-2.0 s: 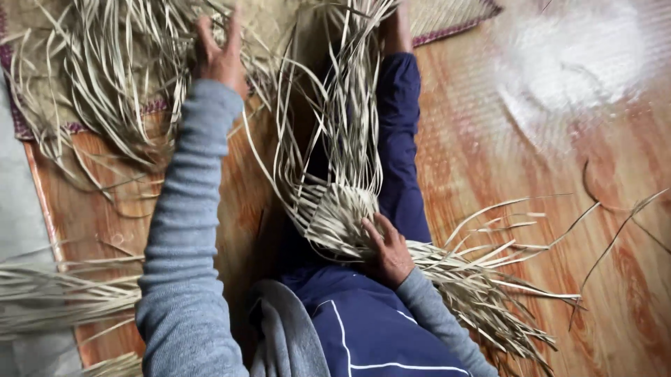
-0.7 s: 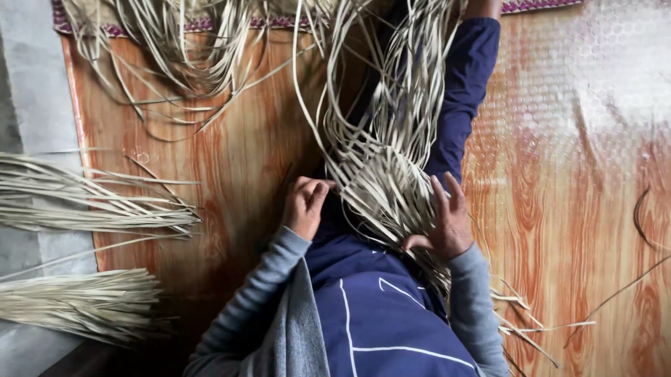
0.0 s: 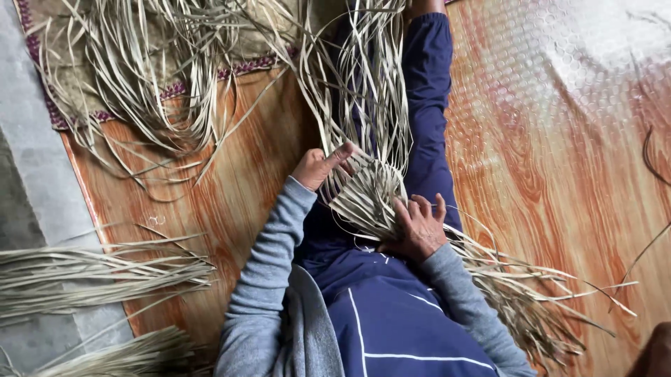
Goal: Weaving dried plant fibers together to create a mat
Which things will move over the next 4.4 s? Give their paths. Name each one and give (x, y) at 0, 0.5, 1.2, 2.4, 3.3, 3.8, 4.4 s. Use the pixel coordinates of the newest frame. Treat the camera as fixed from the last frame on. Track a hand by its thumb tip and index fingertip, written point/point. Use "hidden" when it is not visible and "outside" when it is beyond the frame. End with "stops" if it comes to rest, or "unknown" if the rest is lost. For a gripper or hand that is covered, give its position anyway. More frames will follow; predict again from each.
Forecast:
partly woven fiber mat: (369, 191) (382, 179) (382, 182) (386, 181) stops
left hand: (349, 152)/(321, 176) (328, 142)/(331, 144) (312, 139)/(312, 137) (368, 154)/(358, 159) (384, 146)/(361, 132) (395, 142)/(368, 134) (404, 146)/(375, 137)
right hand: (392, 228)/(390, 199) (426, 198)/(421, 176) (415, 196)/(410, 180) (409, 203)/(407, 178) stops

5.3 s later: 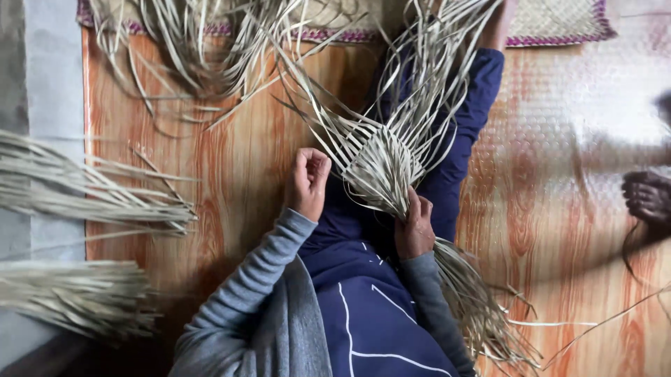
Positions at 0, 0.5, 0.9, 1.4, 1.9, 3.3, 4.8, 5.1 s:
left hand: (328, 159)/(326, 160) (348, 168)/(341, 169) (354, 160)/(338, 170) (363, 150)/(341, 159) (373, 142)/(349, 143) (324, 46)/(345, 46) (374, 150)/(358, 164) (375, 144)/(361, 158)

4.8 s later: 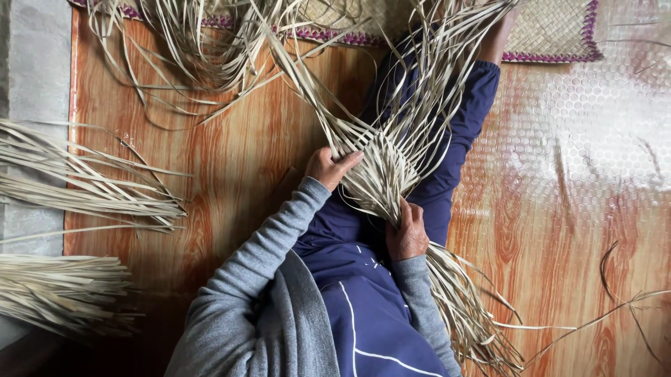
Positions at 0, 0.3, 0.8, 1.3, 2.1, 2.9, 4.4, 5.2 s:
partly woven fiber mat: (377, 172) (376, 175) (377, 176) (397, 188) (400, 182) (384, 193) (392, 197) (413, 210)
single long dried fiber strip: hidden hidden hidden hidden hidden (240, 77) (205, 63) (465, 254)
left hand: (365, 156)/(348, 168) (366, 150)/(351, 163) (380, 130)/(366, 131) (346, 62)/(338, 80) (409, 71)/(363, 59) (252, 84)/(253, 76) (205, 58)/(210, 67) (446, 273)/(454, 265)
right hand: (384, 224)/(399, 198) (382, 226)/(397, 200) (384, 229)/(397, 203) (421, 239)/(420, 213) (410, 247)/(422, 220) (416, 249)/(425, 220) (423, 254)/(425, 243) (456, 279)/(443, 259)

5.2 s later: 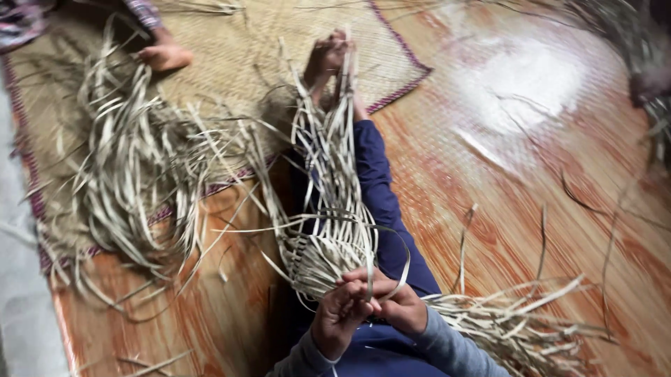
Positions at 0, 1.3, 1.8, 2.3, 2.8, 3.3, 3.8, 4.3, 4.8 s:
single long dried fiber strip: (369, 283) (336, 247) (314, 265) (344, 305) (367, 259) (391, 300) (379, 283) (383, 268) (407, 281)
left hand: (369, 306)/(374, 295) (171, 271)/(174, 269) unknown
right hand: (374, 306)/(354, 298) (456, 236)/(447, 231) (465, 240)/(460, 236) (418, 311)/(381, 296) (499, 262)/(474, 263) (570, 285)/(552, 286) (393, 295)/(394, 311) (400, 294)/(390, 280) (443, 247)/(429, 242)

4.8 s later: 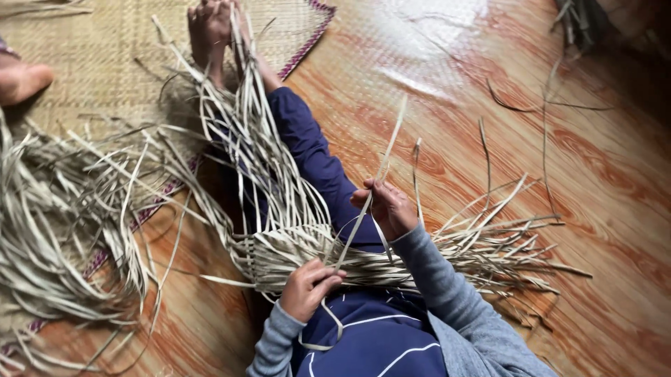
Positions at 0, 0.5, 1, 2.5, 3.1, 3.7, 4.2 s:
single long dried fiber strip: (353, 232) (357, 225) (332, 220) (313, 224) (310, 235) (305, 222) (329, 228)
left hand: (340, 279)/(343, 274) (321, 298)/(325, 295) (204, 314)/(206, 315) (311, 234)/(309, 231) (278, 258)/(281, 259) (133, 302)/(124, 294) (321, 238)/(323, 239)
right hand: (379, 184)/(365, 183) (397, 165)/(386, 161) (452, 147)/(446, 143) (319, 227)/(319, 223) (349, 214)/(346, 210) (465, 167)/(471, 166) (341, 239)/(341, 244)

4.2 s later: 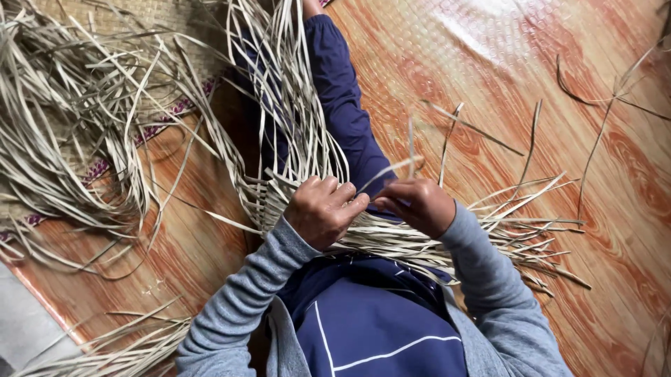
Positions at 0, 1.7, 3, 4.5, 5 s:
partly woven fiber mat: (309, 215) (309, 215) (309, 215) (309, 215) (323, 208)
single long dried fiber strip: (369, 185) (197, 243) (180, 253) (314, 172) (341, 165)
left hand: (360, 196)/(361, 197) outside unknown
right hand: (377, 201)/(375, 205) (417, 165)/(418, 161) (293, 156)/(286, 155) (351, 175)/(354, 175) (341, 177)/(343, 176)

